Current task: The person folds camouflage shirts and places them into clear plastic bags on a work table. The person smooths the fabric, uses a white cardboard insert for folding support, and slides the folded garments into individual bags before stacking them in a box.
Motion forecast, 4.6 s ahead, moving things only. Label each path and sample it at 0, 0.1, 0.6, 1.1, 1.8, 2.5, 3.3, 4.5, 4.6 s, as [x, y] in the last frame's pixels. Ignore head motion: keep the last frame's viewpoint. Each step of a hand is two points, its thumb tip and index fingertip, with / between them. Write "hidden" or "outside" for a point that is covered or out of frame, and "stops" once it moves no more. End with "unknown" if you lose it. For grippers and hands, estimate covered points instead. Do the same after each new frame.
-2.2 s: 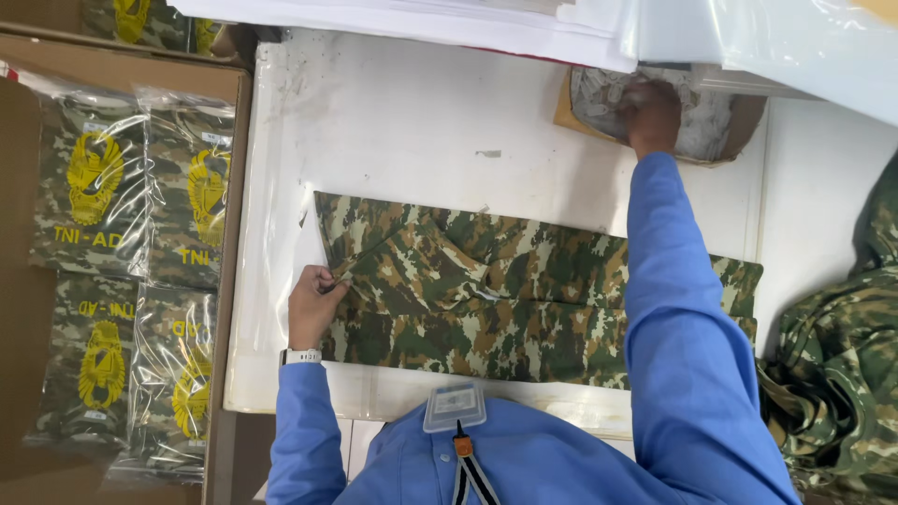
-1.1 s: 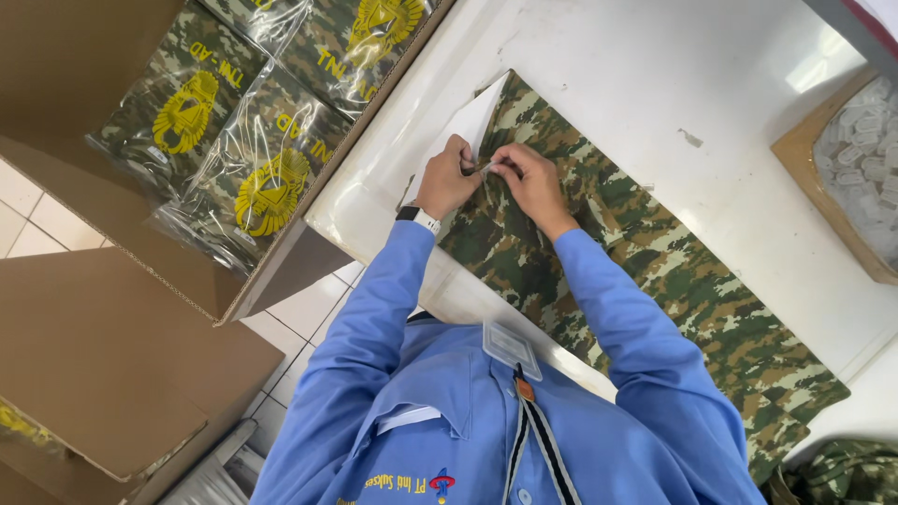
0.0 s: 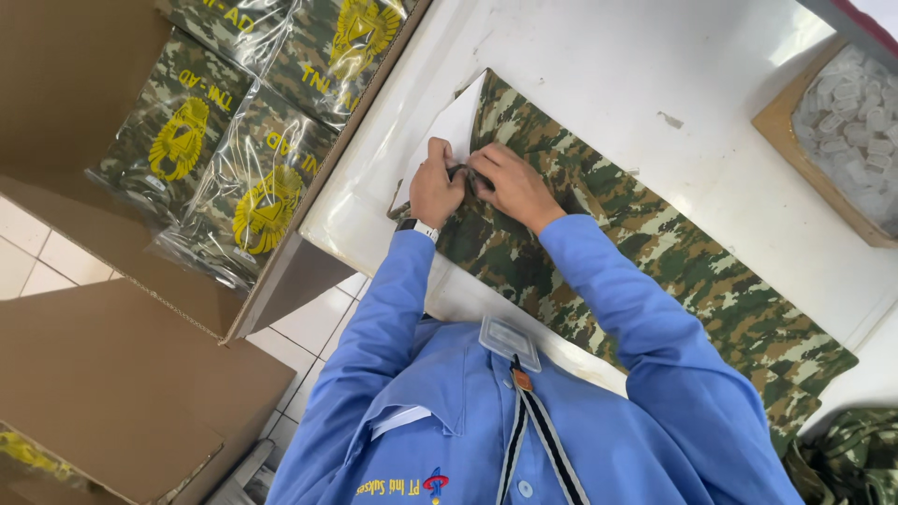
folded camouflage shirt: [617, 245] [617, 245] [617, 245] [617, 245] [617, 245] [614, 250] [535, 234] stops
left hand: [460, 169]/[451, 158] [461, 174]/[456, 160] [506, 231]/[511, 196] [598, 294]/[618, 266] [616, 278]/[616, 273] [615, 259]/[620, 244] [483, 285]/[489, 257] [491, 144]/[485, 132] [490, 142]/[482, 160]
right hand: [478, 179]/[469, 164] [484, 184]/[467, 161] [740, 409]/[774, 406] [778, 411]/[803, 384] [826, 426]/[838, 430] [827, 386]/[815, 379] [541, 194]/[547, 136] [641, 173]/[642, 181] [638, 167]/[645, 182]

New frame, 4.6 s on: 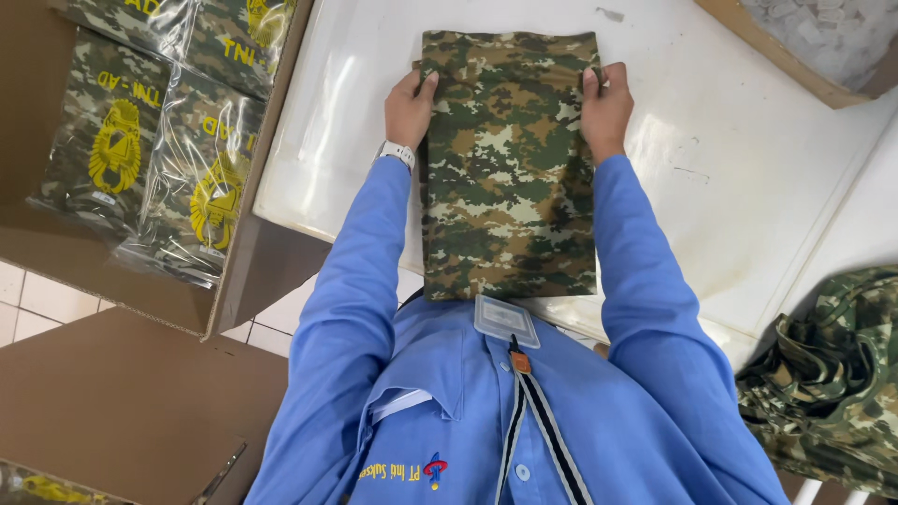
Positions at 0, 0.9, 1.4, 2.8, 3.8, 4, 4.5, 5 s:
folded camouflage shirt: [508, 166] [513, 166] [507, 174] [536, 68] [553, 135] stops
white cardboard insert: hidden [464, 41] [505, 46] [523, 199] [526, 256] stops
clear plastic bag with yellow emblem: hidden hidden hidden hidden outside outside outside [726, 112]
left hand: [433, 73]/[429, 96] [434, 63]/[447, 48] [411, 66]/[422, 74] [444, 177]/[448, 173] [462, 200]/[472, 174] [460, 199]/[471, 176] [460, 199]/[469, 179] [475, 123]/[520, 137]
right hand: [592, 70]/[602, 85] [612, 54]/[597, 34] [610, 51]/[596, 58] [606, 200]/[606, 188] outside outside outside [510, 220]/[510, 222]

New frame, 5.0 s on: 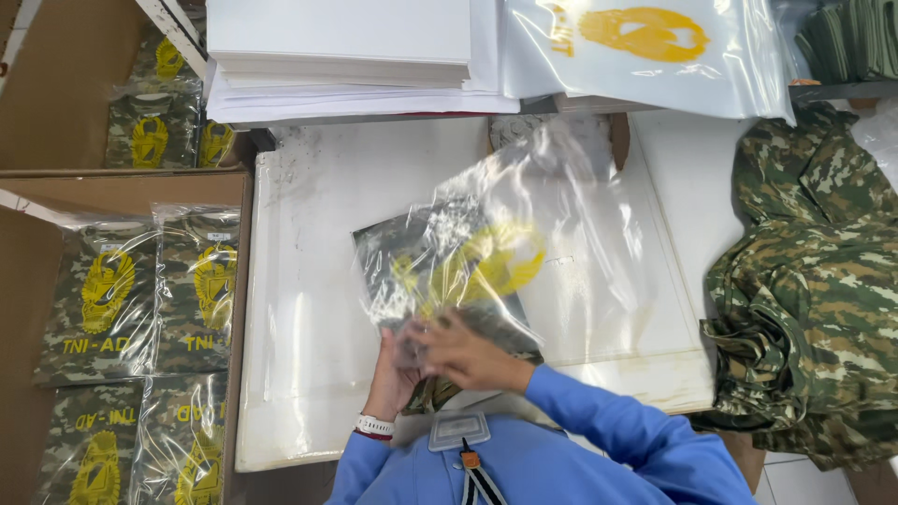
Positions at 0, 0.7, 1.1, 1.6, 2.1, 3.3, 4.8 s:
clear plastic bag with yellow emblem: [498, 252] [457, 333] [479, 349] [486, 357] [479, 370] [511, 334] [400, 371]
left hand: [378, 322]/[418, 313] [389, 386]/[386, 370] [374, 381]/[360, 355] [519, 368]/[499, 337] [518, 355]/[520, 363] [543, 384]/[534, 411] [374, 447]/[337, 421]
right hand: [423, 375]/[427, 376] [546, 285]/[548, 276] [587, 332]/[582, 308] [554, 300]/[552, 293] [531, 363]/[556, 357] [571, 360]/[594, 309] [418, 350]/[411, 345]

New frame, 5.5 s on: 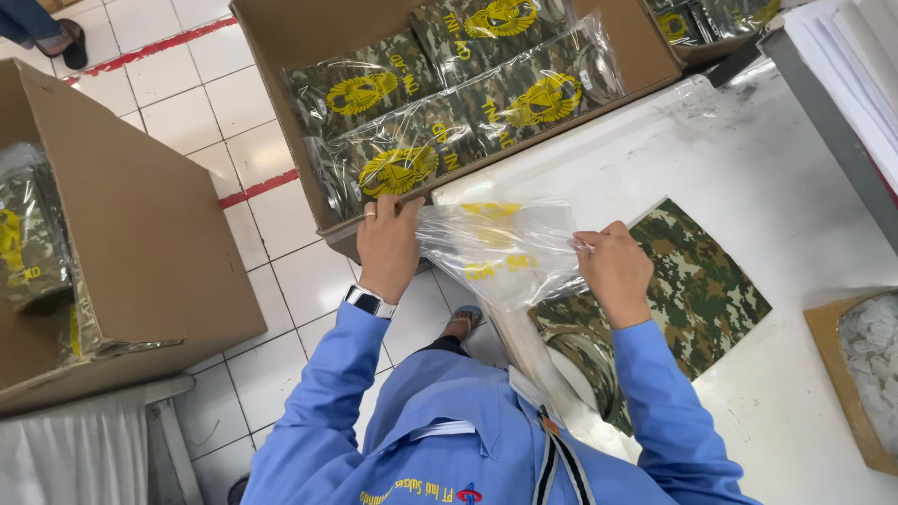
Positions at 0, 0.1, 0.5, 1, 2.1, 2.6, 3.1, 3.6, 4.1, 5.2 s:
clear plastic bag with yellow emblem: [494, 245] [498, 243] [589, 28] [643, 225] [753, 185] [760, 182] [790, 206] [801, 208] [795, 229] [802, 200]
left hand: [404, 231]/[417, 205] [409, 219]/[402, 188] [447, 33]/outside [601, 221]/[602, 214] [634, 204]/[638, 182] [658, 192]/[669, 165] [685, 203]/[715, 185] [694, 203]/[719, 173] [674, 208]/[702, 179] [658, 205]/[663, 196]
right hand: [579, 248]/[577, 242] [584, 241]/[588, 230] [770, 53]/[769, 55] [749, 267]/[759, 248] [692, 247]/[733, 236] [766, 289]/[762, 288] [779, 305]/[790, 314] [780, 302]/[789, 312] [746, 330]/[752, 330] [671, 229]/[664, 232]

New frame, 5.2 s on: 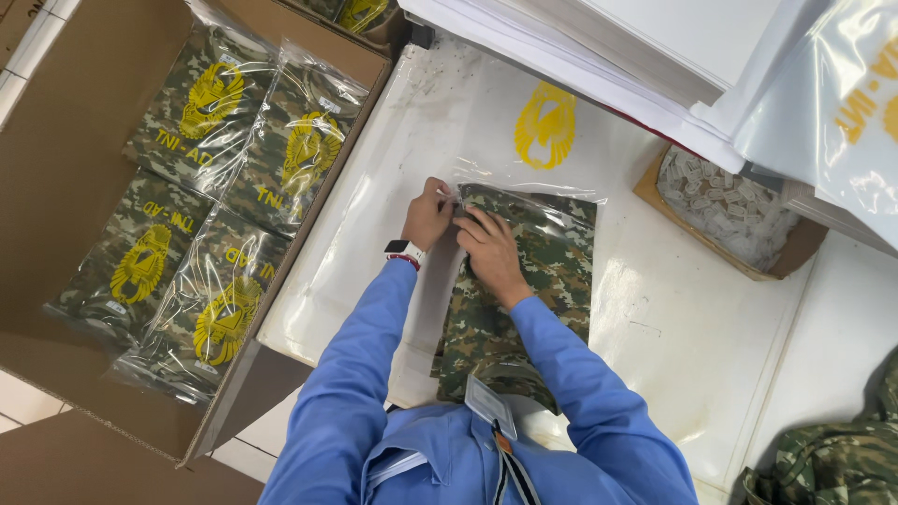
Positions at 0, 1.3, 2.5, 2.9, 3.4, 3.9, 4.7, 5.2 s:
folded camouflage shirt: [519, 288] [519, 288] [519, 254] [479, 280] [311, 275] [121, 316] [243, 302] hidden
white cardboard insert: hidden hidden [492, 345] [440, 362] [246, 366] [38, 388] hidden hidden
clear plastic bag with yellow emblem: [544, 126] [524, 247] [516, 263] [473, 290] [307, 288] [148, 308] [250, 314] hidden
left hand: [447, 203]/[444, 193] [419, 335]/[411, 332] [433, 336]/[429, 329] [351, 389]/[376, 365] [272, 388]/[246, 369] [67, 399]/[21, 387] [210, 391]/[184, 382] [334, 353]/[333, 324]
right hand: [462, 232]/[460, 236] [576, 389]/[580, 382] [558, 320]/[571, 305] [526, 303]/[522, 297] [371, 314]/[367, 306] [306, 332]/[303, 324] [385, 336]/[377, 325] [751, 496]/[768, 484]

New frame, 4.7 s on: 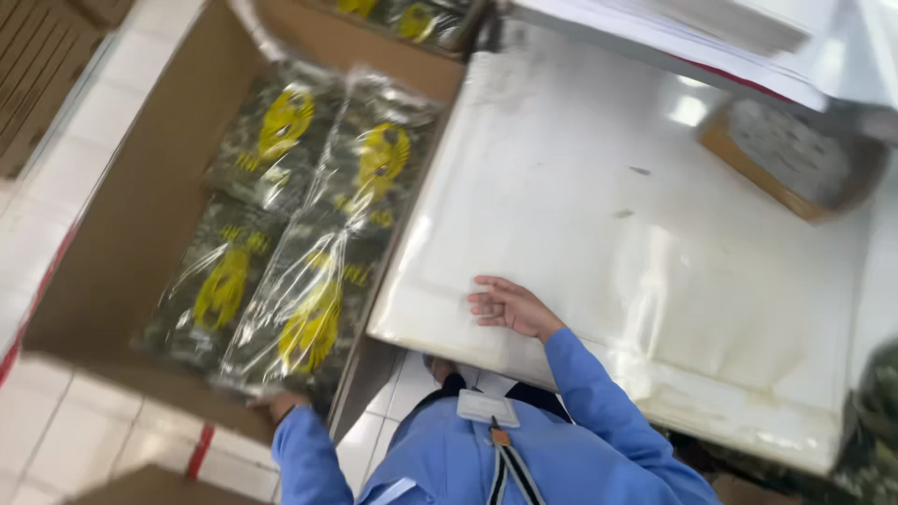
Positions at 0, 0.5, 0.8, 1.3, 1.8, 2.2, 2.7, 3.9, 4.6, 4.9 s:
folded camouflage shirt: [306, 309] hidden hidden hidden hidden hidden hidden [370, 304] stops
clear plastic bag with yellow emblem: [309, 323] hidden hidden hidden hidden hidden hidden [366, 311] stops
loose camouflage shirt: outside outside outside outside outside outside outside [845, 331] [683, 289] [648, 288]
left hand: [290, 395]/[264, 390] [461, 299]/[454, 275] [670, 348]/[679, 337] [891, 447]/[895, 449] outside outside outside [695, 189]/[723, 166] [578, 351]/[603, 332] [381, 322]/[378, 321]
right hand: [494, 287]/[480, 282] [854, 382]/[868, 367] outside outside outside outside outside outside [788, 382]/[810, 368] [797, 382]/[815, 369]

